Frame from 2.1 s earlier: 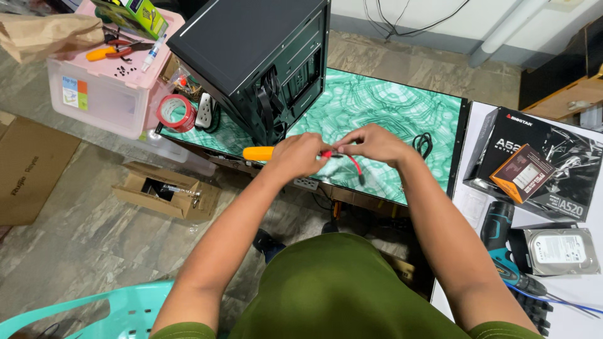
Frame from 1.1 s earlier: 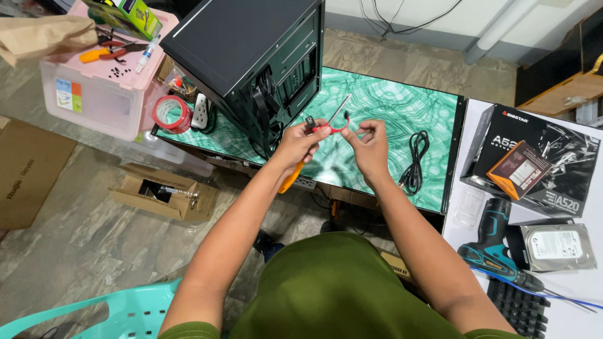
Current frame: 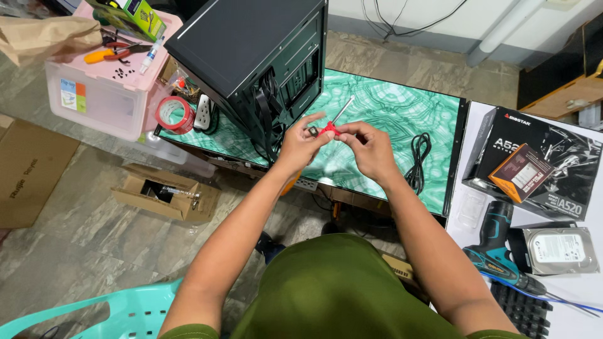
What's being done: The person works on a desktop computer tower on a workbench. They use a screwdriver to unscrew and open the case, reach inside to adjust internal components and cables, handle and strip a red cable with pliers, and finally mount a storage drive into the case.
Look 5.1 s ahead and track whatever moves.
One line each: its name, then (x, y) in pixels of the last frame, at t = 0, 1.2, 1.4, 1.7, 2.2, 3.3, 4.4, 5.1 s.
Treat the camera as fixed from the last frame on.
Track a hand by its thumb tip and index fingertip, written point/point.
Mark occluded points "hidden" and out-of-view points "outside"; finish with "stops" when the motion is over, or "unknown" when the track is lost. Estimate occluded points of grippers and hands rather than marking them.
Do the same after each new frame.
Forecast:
orange-handled screwdriver: (313, 153) (326, 163) (329, 166) (312, 165) (287, 186) (240, 100) (236, 86) (196, 95)
red SATA cable: (331, 130) (340, 139) (340, 143) (333, 147) (359, 141) (290, 46) (248, 45) (364, 140)
left hand: (331, 134)/(325, 118) (336, 145)/(337, 142) (332, 143)/(337, 149) (336, 156)/(325, 151) (299, 183)/(301, 177) (254, 95)/(251, 75) (250, 101)/(250, 90) (253, 9)/outside
right hand: (342, 135)/(339, 130) (349, 131)/(345, 125) (350, 131)/(346, 127) (345, 135)/(344, 135) (365, 125)/(361, 124) (304, 32)/(298, 35) (261, 19)/(257, 34) (376, 133)/(368, 129)

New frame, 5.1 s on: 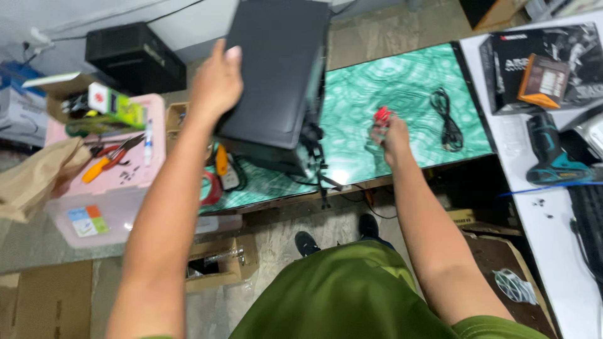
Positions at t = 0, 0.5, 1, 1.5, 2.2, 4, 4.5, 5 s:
red SATA cable: (382, 118) (392, 132) (326, 149) (314, 152) (312, 155) (327, 147) (404, 101) (420, 97)
black computer case: (273, 89) (275, 90) (270, 95) (270, 100) (263, 101) (258, 107) (318, 87) (325, 97)
left hand: (235, 49)/(220, 38) (201, 65)/(204, 62) (189, 70)/(192, 75) (194, 73)/(196, 77) (201, 67)/(192, 51) unknown
right hand: (390, 105)/(380, 106) (388, 128)/(400, 117) (324, 138)/(320, 134) (310, 138)/(309, 137) (308, 137)/(307, 138) (331, 122)/(328, 127) (400, 84)/(400, 89) (417, 83)/(421, 86)

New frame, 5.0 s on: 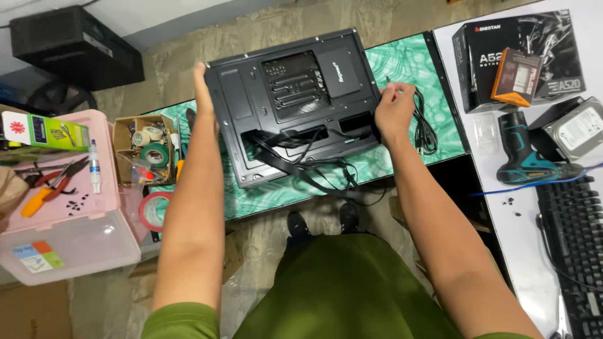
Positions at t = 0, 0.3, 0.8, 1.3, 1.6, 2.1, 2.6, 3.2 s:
red SATA cable: (394, 94) (398, 94) (367, 106) (369, 107) (362, 109) (358, 108) (352, 107) (349, 108)
left hand: (197, 52)/(220, 56) (211, 62)/(239, 67) (247, 56)/(231, 39) (347, 72)/(328, 36) (346, 83)/(332, 44) (340, 84)/(333, 47) (333, 84)/(328, 47) (330, 81)/(326, 51)
right hand: (390, 80)/(394, 82) (394, 81)/(401, 83) (363, 102)/(369, 100) (360, 101)/(368, 99) (355, 104)/(360, 105) (351, 104)/(358, 104) (345, 103)/(348, 105) (343, 103)/(346, 106)

